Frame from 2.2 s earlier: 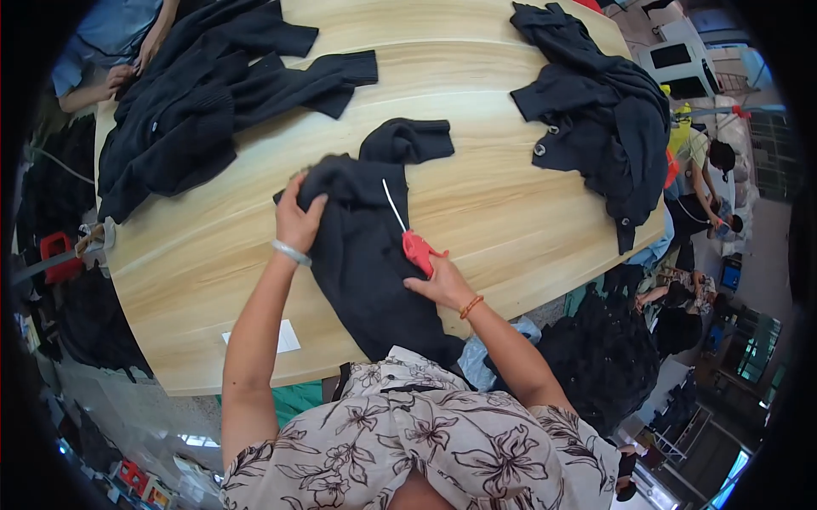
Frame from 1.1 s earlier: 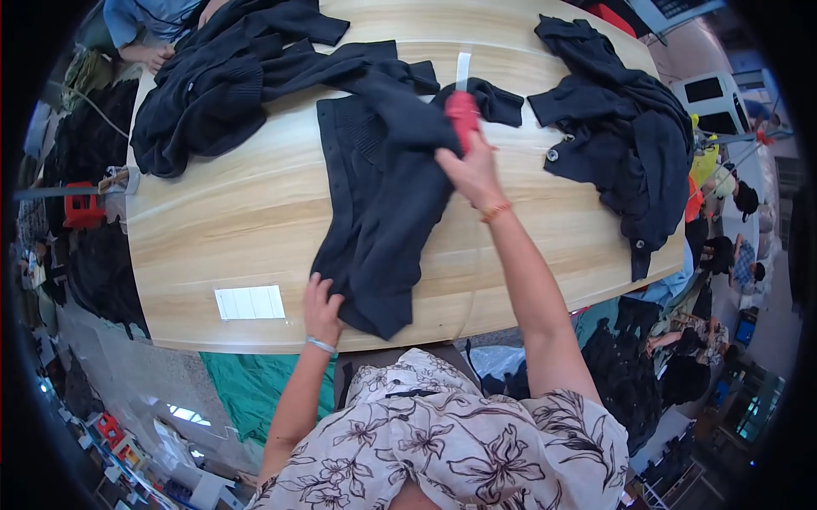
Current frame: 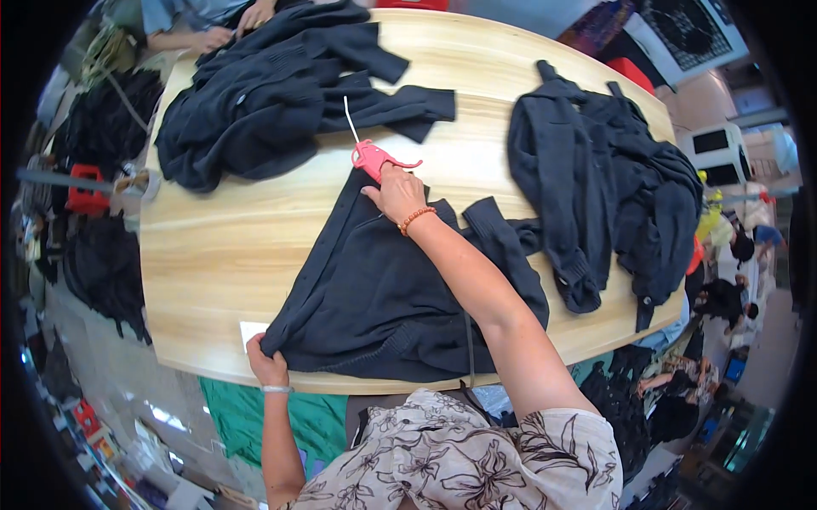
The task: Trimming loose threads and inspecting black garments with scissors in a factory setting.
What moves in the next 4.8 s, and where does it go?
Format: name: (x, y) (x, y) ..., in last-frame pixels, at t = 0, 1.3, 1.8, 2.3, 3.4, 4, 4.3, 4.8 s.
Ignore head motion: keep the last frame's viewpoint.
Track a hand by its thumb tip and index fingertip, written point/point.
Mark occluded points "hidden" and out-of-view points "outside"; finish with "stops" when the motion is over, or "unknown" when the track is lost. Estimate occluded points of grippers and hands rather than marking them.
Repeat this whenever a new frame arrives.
red air blow gun: (371, 158) (474, 219) (536, 284) (509, 328) (555, 319) (549, 315) (531, 306) (506, 308)
black buttoned cardigan: (389, 287) (397, 291) (403, 299) (407, 299) stops
left hand: (272, 351)/(264, 335) (317, 345)/(323, 327) (347, 374)/(351, 357) (355, 361)/(350, 348) (387, 361)/(383, 340) (362, 355)/(364, 350) (361, 355)/(363, 351) (351, 350)/(353, 348)
right hand: (366, 191)/(386, 175) (489, 240)/(491, 228) (547, 302)/(547, 286) (517, 346)/(521, 329) (550, 339)/(554, 325) (546, 334)/(550, 320) (529, 326)/(534, 312) (508, 328)/(513, 312)

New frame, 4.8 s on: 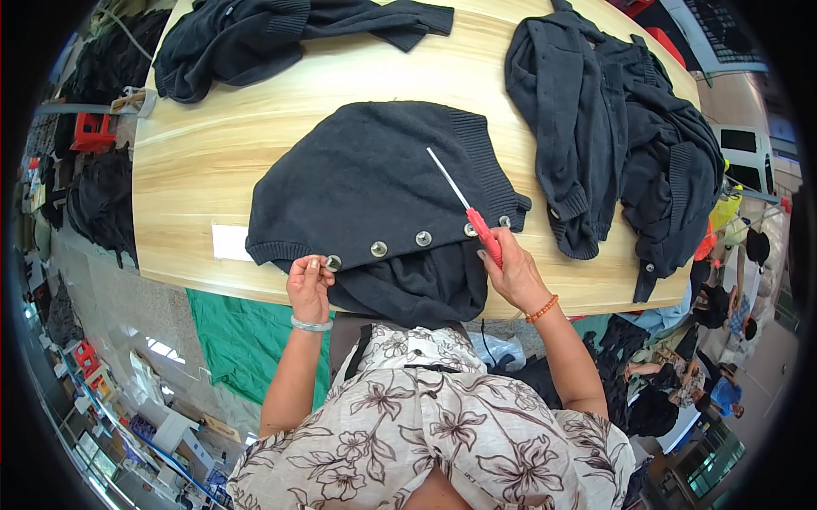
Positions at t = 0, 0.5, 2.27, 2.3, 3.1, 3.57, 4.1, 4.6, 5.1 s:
red air blow gun: (481, 229) (503, 235) (532, 216) (532, 214) (478, 207) (508, 126) (526, 200) (476, 192) (588, 201)
black buttoned cardigan: (380, 210) (394, 207) (397, 205) (397, 205) (388, 206) (361, 203) (358, 203) (386, 197) (351, 206)
left hand: (312, 259)/(314, 258) (307, 246)/(309, 246) (303, 245)/(306, 244) (303, 245)/(306, 244) (314, 269)/(310, 239) (253, 190)/(233, 165) (331, 256)/(327, 253) (369, 237)/(348, 217) (289, 292)/(281, 258)
right hand: (482, 253)/(490, 235) (501, 261)/(511, 244) (520, 234)/(525, 230) (520, 232)/(525, 228) (486, 242)/(490, 219) (505, 162)/(509, 140) (506, 229)/(519, 221) (458, 231)/(490, 206) (558, 216)/(566, 212)

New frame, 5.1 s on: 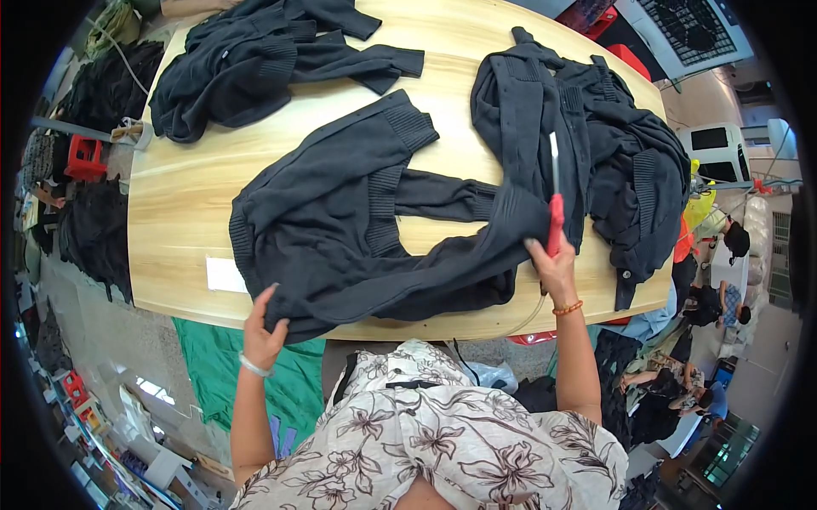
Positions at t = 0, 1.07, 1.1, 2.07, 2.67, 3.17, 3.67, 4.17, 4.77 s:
red air blow gun: (555, 218) (582, 240) (584, 242) (548, 240) (518, 245) (488, 236) (525, 170) (540, 246) (525, 248)
black buttoned cardigan: (338, 236) (457, 300) stops
black buttoned cardigan: (530, 127) (545, 147) (543, 146) (598, 188) (425, 210) (430, 205) (429, 207) (411, 196) (407, 200)
left hand: (282, 319)/(275, 287) (378, 240)/(363, 197) (382, 230)/(367, 185) (480, 218)/(488, 202) (288, 206)/(270, 181) (290, 198)/(285, 191) (283, 234)/(279, 223) (476, 241)/(490, 208) (470, 242)/(488, 208)
right hand: (528, 236)/(536, 231) (561, 251)/(571, 251) (562, 255)/(574, 253) (532, 286)/(546, 247) (508, 260)/(515, 253) (478, 264)/(485, 255) (533, 194)/(546, 196) (537, 263)/(545, 256) (524, 269)/(533, 264)

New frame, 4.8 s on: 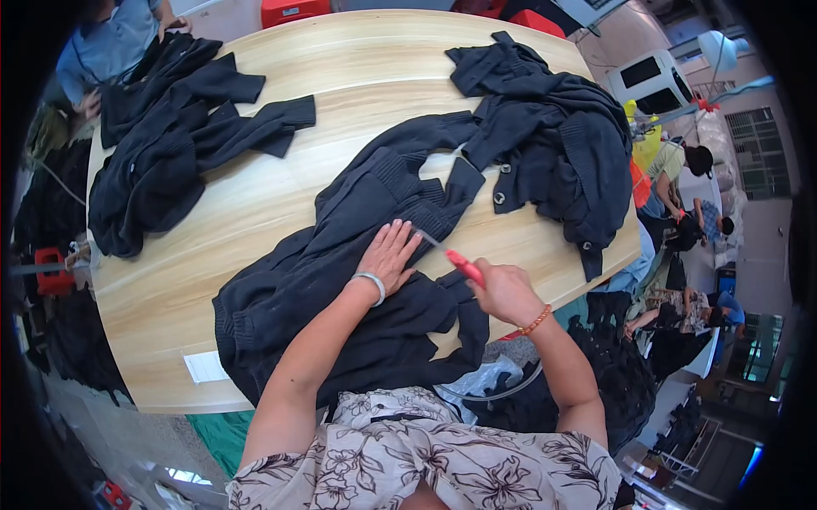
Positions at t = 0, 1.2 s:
red air blow gun: (463, 265) (322, 342)
black buttoned cardigan: (334, 255) (324, 272)
left hand: (413, 270)/(420, 232) (254, 314)/(254, 300)
right hand: (467, 287)/(476, 279) (350, 353)/(349, 344)

